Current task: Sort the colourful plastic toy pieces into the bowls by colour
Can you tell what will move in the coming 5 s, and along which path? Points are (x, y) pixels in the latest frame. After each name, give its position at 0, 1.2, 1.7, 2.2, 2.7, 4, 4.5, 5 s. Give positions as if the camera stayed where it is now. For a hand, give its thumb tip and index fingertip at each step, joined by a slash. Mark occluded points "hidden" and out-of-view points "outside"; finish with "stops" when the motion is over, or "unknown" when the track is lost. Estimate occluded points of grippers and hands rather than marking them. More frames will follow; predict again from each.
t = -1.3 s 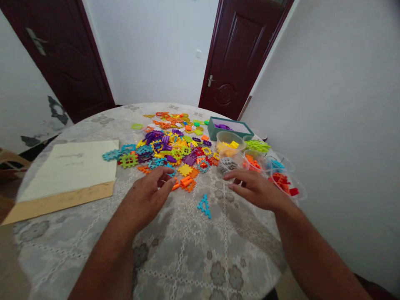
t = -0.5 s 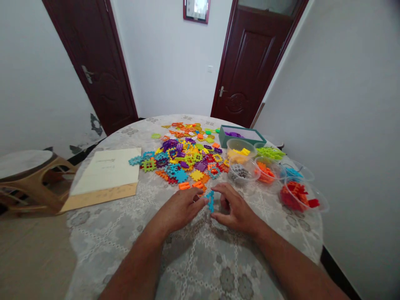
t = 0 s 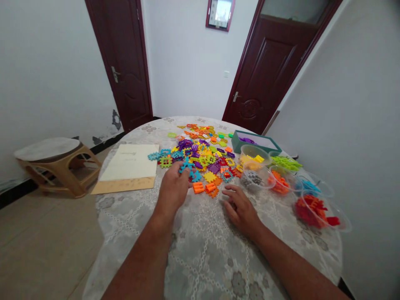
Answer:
blue triangle piece: hidden (173, 171) (181, 173) (181, 169) (182, 170) (189, 168) (201, 172) hidden
solid blue square piece: (196, 177) (210, 182) (218, 181) (218, 174) (208, 179) (209, 171) (203, 180) (245, 175)
blue lattice piece: hidden hidden (207, 182) (207, 182) (202, 181) (203, 174) hidden hidden
right hand: (227, 203)/(222, 194) (210, 187)/(208, 186) (224, 175)/(221, 173) (223, 175)/(220, 170) (211, 184)/(210, 173) (210, 179)/(211, 165) (202, 187)/(202, 171) (247, 183)/(248, 163)

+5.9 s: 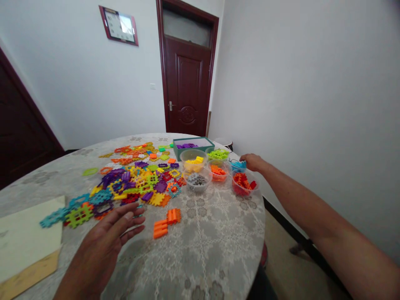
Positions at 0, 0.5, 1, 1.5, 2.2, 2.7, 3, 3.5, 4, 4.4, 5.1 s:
orange ribbed block: (161, 228) (161, 228) (161, 228) (161, 228) (161, 228) (161, 228) (163, 230) (162, 218) (175, 209) (220, 162) hidden
orange ribbed block: (174, 216) (174, 216) (173, 216) (157, 223) (171, 209) (174, 206) (181, 208) (171, 224) (181, 212) (221, 164) hidden
orange lattice piece: hidden hidden (161, 204) (161, 204) (157, 220) (167, 211) (177, 213) (164, 232) (179, 214) (220, 164) hidden
left hand: (136, 213)/(136, 207) (131, 213)/(136, 208) (133, 213)/(138, 208) (159, 228)/(163, 215) (153, 224)/(156, 211) (153, 225)/(157, 219) (158, 241)/(164, 229) (162, 221)/(166, 231) (163, 224)/(164, 230) (161, 226)/(163, 226) (157, 230)/(157, 224)
right hand: (247, 164)/(241, 162) (198, 201)/(189, 199) (171, 225)/(166, 214) (160, 235)/(151, 222) (166, 218)/(162, 210) (171, 212)/(170, 205) (179, 214)/(177, 207) (172, 234)/(166, 224) (183, 215)/(171, 205) (222, 165)/(218, 157) (152, 190)/(163, 176)

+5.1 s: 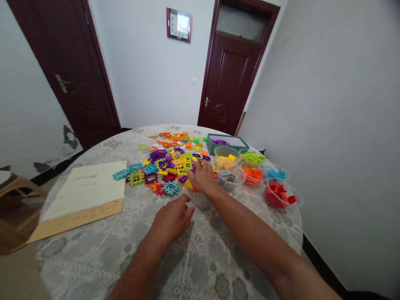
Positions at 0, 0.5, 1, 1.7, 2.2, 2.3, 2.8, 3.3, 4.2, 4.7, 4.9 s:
orange ribbed block: hidden hidden hidden (205, 204) (210, 205) (213, 199) (252, 168) (255, 171) hidden hidden hidden
blue square frame piece: (207, 180) (207, 180) (207, 180) (207, 180) (207, 180) (207, 180) (207, 180) (207, 180) (219, 222) (210, 213) (210, 216)
red window square piece: hidden hidden (192, 192) hidden hidden hidden (184, 215) stops
small purple ribbed block: (184, 178) (184, 178) (184, 178) (184, 178) (184, 178) (184, 178) (184, 178) (184, 178) (178, 188) hidden hidden
left hand: (192, 208)/(191, 204) (185, 205)/(182, 197) (182, 207)/(179, 196) (190, 210)/(194, 200) (189, 214)/(189, 213) (189, 213)/(187, 215) (184, 213)/(186, 202) (183, 212)/(184, 206) (180, 203)/(180, 194) (182, 198)/(185, 194) (183, 195)/(184, 194)
right hand: (188, 173)/(198, 164) (194, 171)/(203, 168) (190, 191)/(195, 183) (222, 196)/(214, 196) (210, 208)/(208, 204) (211, 203)/(210, 201) (253, 171)/(248, 165) (260, 174)/(254, 167) (220, 224)/(216, 216) (211, 211)/(211, 208) (209, 213)/(209, 211)

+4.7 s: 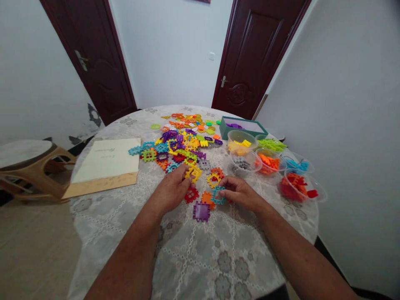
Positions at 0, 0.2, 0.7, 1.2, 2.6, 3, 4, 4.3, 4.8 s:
blue square frame piece: (218, 195) (217, 197) (221, 196) (221, 193) (235, 159) (277, 148) hidden hidden hidden
yellow ring piece: (214, 180) (214, 180) (214, 180) (214, 180) (214, 180) (214, 180) (213, 179) (215, 178) (207, 185)
left hand: (191, 177)/(193, 173) (192, 175)/(192, 174) (191, 169)/(190, 168) (194, 166)/(192, 164) (190, 170)/(187, 165) (190, 170)/(187, 166) (185, 174)/(186, 171) (186, 173)/(186, 176) (201, 184)/(199, 189)
right hand: (219, 193)/(219, 190) (217, 195)/(216, 193) (222, 192)/(217, 191) (223, 190)/(218, 183) (242, 169)/(239, 165) (284, 156)/(278, 150) (220, 187)/(214, 183) (220, 186)/(215, 184) (216, 182)/(213, 187)

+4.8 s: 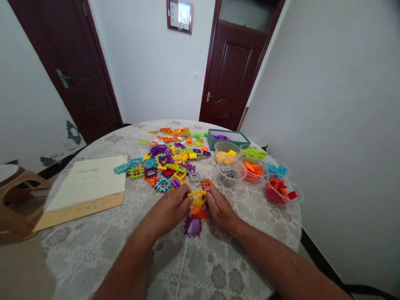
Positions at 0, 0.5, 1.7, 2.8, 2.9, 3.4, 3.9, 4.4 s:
small purple ribbed block: (176, 184) (176, 184) (176, 184) (176, 184) (176, 184) (187, 190) (196, 185) (225, 136)
left hand: (191, 197)/(190, 202) (194, 206)/(192, 206) (168, 178)/(165, 168) stops
right hand: (206, 194)/(203, 199) (203, 195)/(201, 197) (193, 195)/(193, 192) (185, 198)/(181, 184) (185, 199)/(180, 187) (189, 195)/(186, 187) (200, 186)/(194, 184) (230, 137)/(227, 133)

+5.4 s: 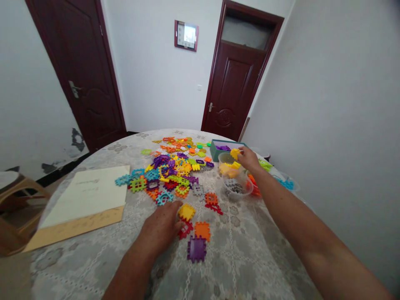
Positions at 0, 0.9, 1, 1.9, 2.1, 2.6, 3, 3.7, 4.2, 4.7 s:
purple square piece: (197, 248) (197, 248) (197, 248) (197, 248) (197, 248) (197, 248) (197, 248) (200, 249) (200, 242) (204, 237)
orange square piece: (202, 231) (202, 231) (202, 231) (202, 231) (202, 231) (202, 231) (202, 231) (205, 234) (203, 232) (202, 220)
red window square piece: (185, 228) (185, 228) (185, 228) (190, 214) (197, 214) (258, 200) (299, 201) hidden hidden hidden
bunch of yellow toothed pieces: (236, 154) (229, 168) hidden hidden hidden hidden hidden hidden hidden hidden
yellow square piece: (186, 212) (191, 211) (194, 208) (230, 164) (233, 165) hidden hidden hidden hidden hidden
left hand: (180, 223)/(183, 206) (182, 222)/(187, 214) (181, 225)/(188, 211) (187, 216)/(184, 217) (195, 215)/(188, 218) (198, 215)/(192, 213) (190, 212)/(187, 207) (195, 262)/(200, 235) (193, 246)/(200, 228) (201, 235)/(196, 230)
right hand: (239, 156)/(238, 150) (194, 219)/(191, 217) (200, 211)/(198, 213) (236, 164)/(232, 161) (213, 201)/(207, 199) (271, 208)/(264, 202) (312, 202)/(312, 204) (214, 247)/(203, 230) (210, 250)/(202, 230) (212, 247)/(203, 231)

